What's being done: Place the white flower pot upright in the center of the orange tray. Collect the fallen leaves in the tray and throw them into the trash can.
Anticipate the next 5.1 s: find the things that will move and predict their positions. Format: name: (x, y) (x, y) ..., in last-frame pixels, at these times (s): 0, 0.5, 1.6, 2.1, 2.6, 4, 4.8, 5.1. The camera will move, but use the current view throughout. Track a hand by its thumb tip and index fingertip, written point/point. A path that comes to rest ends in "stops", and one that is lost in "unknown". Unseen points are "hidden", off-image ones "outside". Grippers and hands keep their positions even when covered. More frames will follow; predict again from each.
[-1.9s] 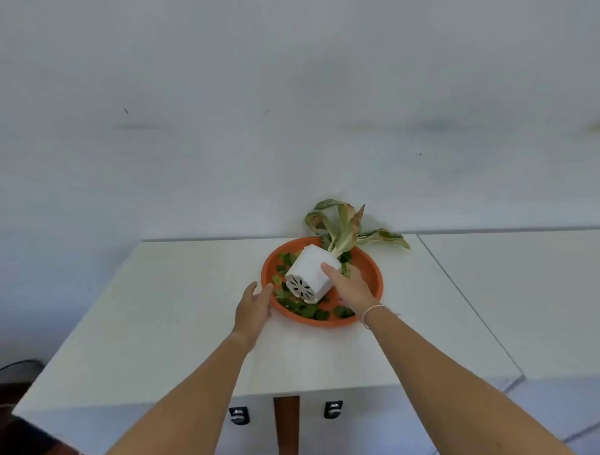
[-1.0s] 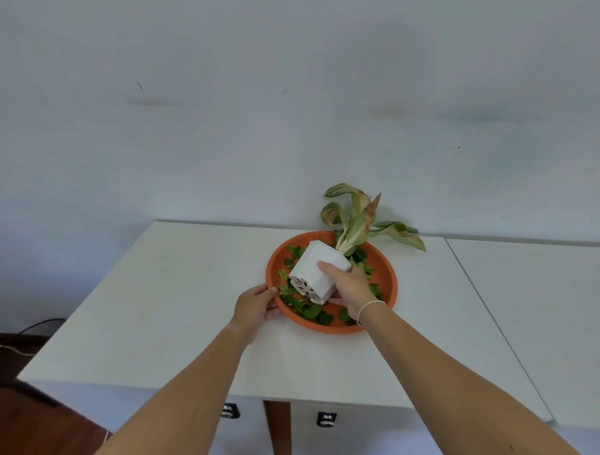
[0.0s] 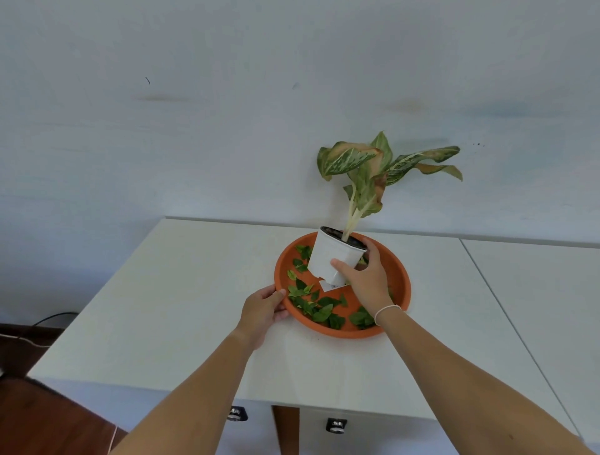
white flower pot with plant: (336, 257) (341, 260) (341, 264) (345, 267) stops
bunch of green fallen leaves: (316, 306) (316, 306) (316, 306) (316, 306) (316, 306) (322, 307) (313, 290) (311, 290)
bunch of green fallen leaves: (363, 318) (363, 318) (363, 318) (363, 318) (363, 318) (364, 314) (361, 312) (368, 302)
left hand: (283, 290)/(289, 285) (283, 291)/(289, 286) (283, 291)/(288, 285) (283, 294)/(289, 291) (287, 288)/(275, 269) (316, 309)/(316, 318) (312, 290)/(321, 295) (307, 282)/(305, 287)
right hand: (335, 260)/(360, 236) (336, 269)/(361, 239) (334, 282)/(361, 242) (359, 277)/(388, 244) (378, 290)/(388, 264) (375, 310)/(367, 324) (371, 312)/(365, 326) (361, 305)/(357, 305)

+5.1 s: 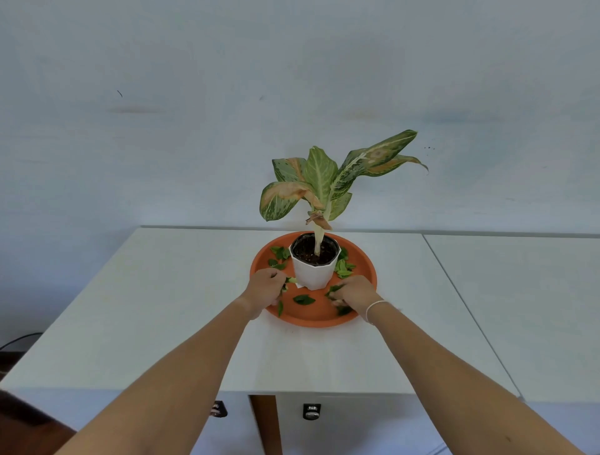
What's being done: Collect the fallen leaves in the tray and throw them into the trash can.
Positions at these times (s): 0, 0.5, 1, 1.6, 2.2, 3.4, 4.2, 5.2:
bunch of green fallen leaves: (282, 285) (270, 283) (273, 284) (273, 308) (272, 333) hidden (300, 294) (315, 299)
bunch of green fallen leaves: (337, 294) (351, 286) (359, 292) (348, 299) (348, 297) hidden hidden (377, 310)
left hand: (279, 278)/(276, 282) (268, 276)/(272, 275) (270, 266)/(278, 280) (258, 290)/(269, 300) (279, 337)/(270, 339) (304, 287)/(287, 304) (297, 288)/(288, 289) (319, 289)/(310, 291)
right hand: (331, 297)/(327, 297) (350, 282)/(346, 273) (360, 275)/(365, 279) (355, 263)/(351, 278) (351, 264)/(350, 275) (338, 271)/(358, 284) (329, 311)/(330, 309) (371, 298)/(375, 298)

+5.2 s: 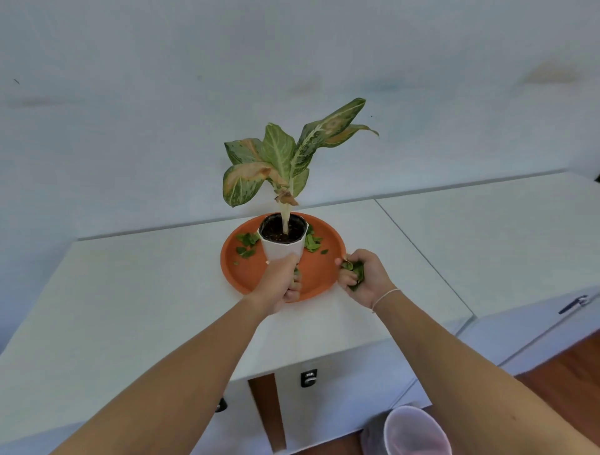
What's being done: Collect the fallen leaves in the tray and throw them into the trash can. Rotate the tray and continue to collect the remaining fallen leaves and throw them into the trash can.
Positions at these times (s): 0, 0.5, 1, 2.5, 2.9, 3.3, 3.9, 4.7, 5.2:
white flower pot with plant: (283, 241) (283, 241) (283, 241) (283, 241) (283, 241) (283, 241) (283, 241) (283, 241) (270, 241)
bunch of green fallen leaves: (295, 275) (393, 297) (501, 390) (456, 426) hidden hidden hidden hidden hidden
bunch of green fallen leaves: (353, 272) (468, 333) (557, 432) (457, 434) hidden hidden hidden hidden hidden
left hand: (297, 265)/(289, 268) (411, 293)/(402, 293) (524, 382)/(534, 393) (478, 380)/(473, 391) outside (537, 203)/(514, 205) (284, 263)/(288, 271) (258, 283)/(238, 259) (245, 292)/(217, 285)
right hand: (346, 263)/(350, 262) (460, 315)/(463, 319) (555, 398)/(560, 416) (501, 412)/(484, 410) outside (563, 206)/(544, 210) (341, 252)/(344, 249) (341, 262)/(339, 258) (300, 282)/(300, 283)

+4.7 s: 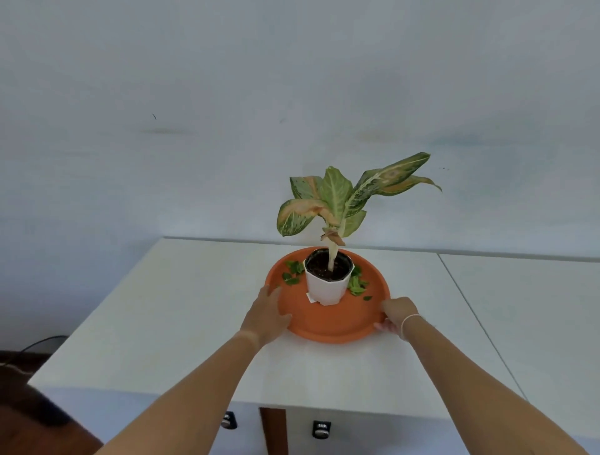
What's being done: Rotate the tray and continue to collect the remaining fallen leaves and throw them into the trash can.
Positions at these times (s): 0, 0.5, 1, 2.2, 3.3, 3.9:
white flower pot with plant: (328, 279) (314, 274) (319, 283) stops
round orange tray: (327, 295) (311, 289) (317, 298) (320, 289) stops
bunch of green fallen leaves: (357, 282) (357, 282) (357, 282) (357, 282) (312, 318) (311, 320)
bunch of green fallen leaves: (293, 272) (293, 272) (293, 272) (293, 272) (328, 318) (325, 320)
left hand: (291, 313)/(279, 284) (278, 318)/(256, 304) (261, 311)/(268, 299) (266, 306)/(270, 292) (326, 330)/(304, 302) (307, 319)/(308, 314)
right hand: (382, 313)/(380, 308) (332, 323)/(333, 324) (369, 309)/(368, 311) (354, 325)/(351, 323) (328, 323)/(350, 288) (333, 316)/(327, 311)

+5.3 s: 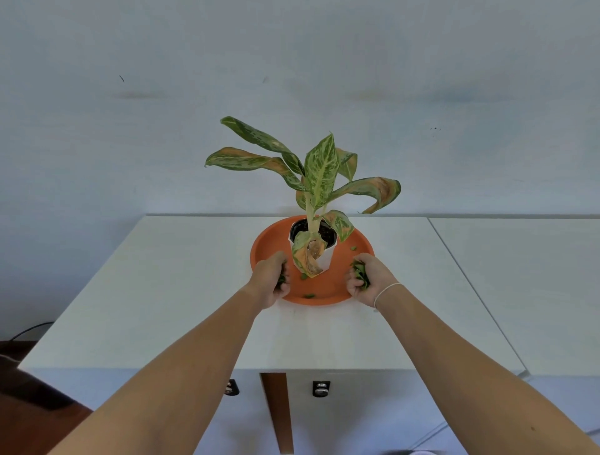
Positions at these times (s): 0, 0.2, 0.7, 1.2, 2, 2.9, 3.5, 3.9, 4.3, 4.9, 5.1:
bunch of green fallen leaves: (281, 278) (284, 281) hidden hidden hidden hidden hidden hidden hidden hidden (311, 285)
left hand: (287, 262)/(284, 269) (284, 274)/(295, 270) (301, 271)/(298, 274) (301, 267)/(299, 266) (297, 267)/(296, 263) (300, 268)/(298, 265) (299, 266)/(302, 267) (297, 267)/(299, 273) (297, 274)/(302, 280) (310, 290)/(302, 291) (306, 286)/(304, 290)
right hand: (350, 261)/(355, 267) (353, 259)/(355, 261) (351, 262)/(344, 261) (349, 266)/(343, 264) (326, 247)/(339, 235) (305, 262)/(316, 239) (313, 256)/(325, 233) (313, 259)/(326, 237) (322, 263)/(326, 257) (368, 263)/(365, 260) (368, 259)/(365, 255)

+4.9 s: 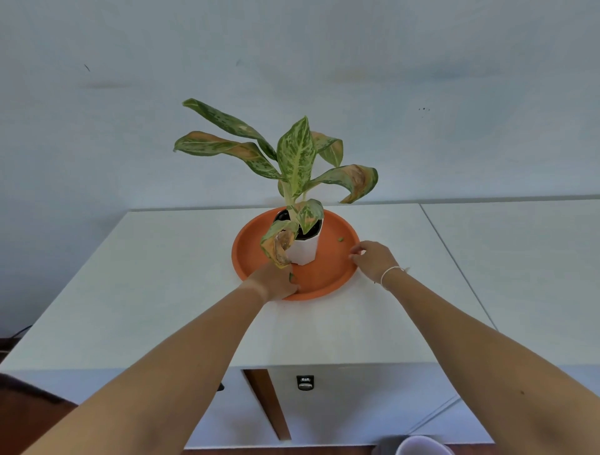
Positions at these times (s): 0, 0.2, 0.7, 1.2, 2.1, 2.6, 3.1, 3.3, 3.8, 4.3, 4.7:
bunch of green fallen leaves: hidden (293, 278) hidden hidden (256, 299) (269, 306) (278, 307) (278, 310) (407, 334) (574, 427) outside
left hand: (294, 283)/(284, 284) (290, 279)/(285, 284) (293, 272)/(288, 280) (274, 263)/(270, 273) (262, 296)/(258, 309) (260, 302)/(266, 309) (267, 307)/(267, 303) (266, 313)/(268, 307) (407, 335)/(403, 344) (577, 433)/(570, 438) outside
right hand: (354, 253)/(351, 251) (353, 250)/(351, 245) (346, 233)/(340, 234) (339, 226)/(341, 225) (355, 241)/(354, 258) (366, 305)/(357, 298) (367, 312)/(350, 308) (365, 314)/(349, 311) (473, 344)/(454, 344) outside outside

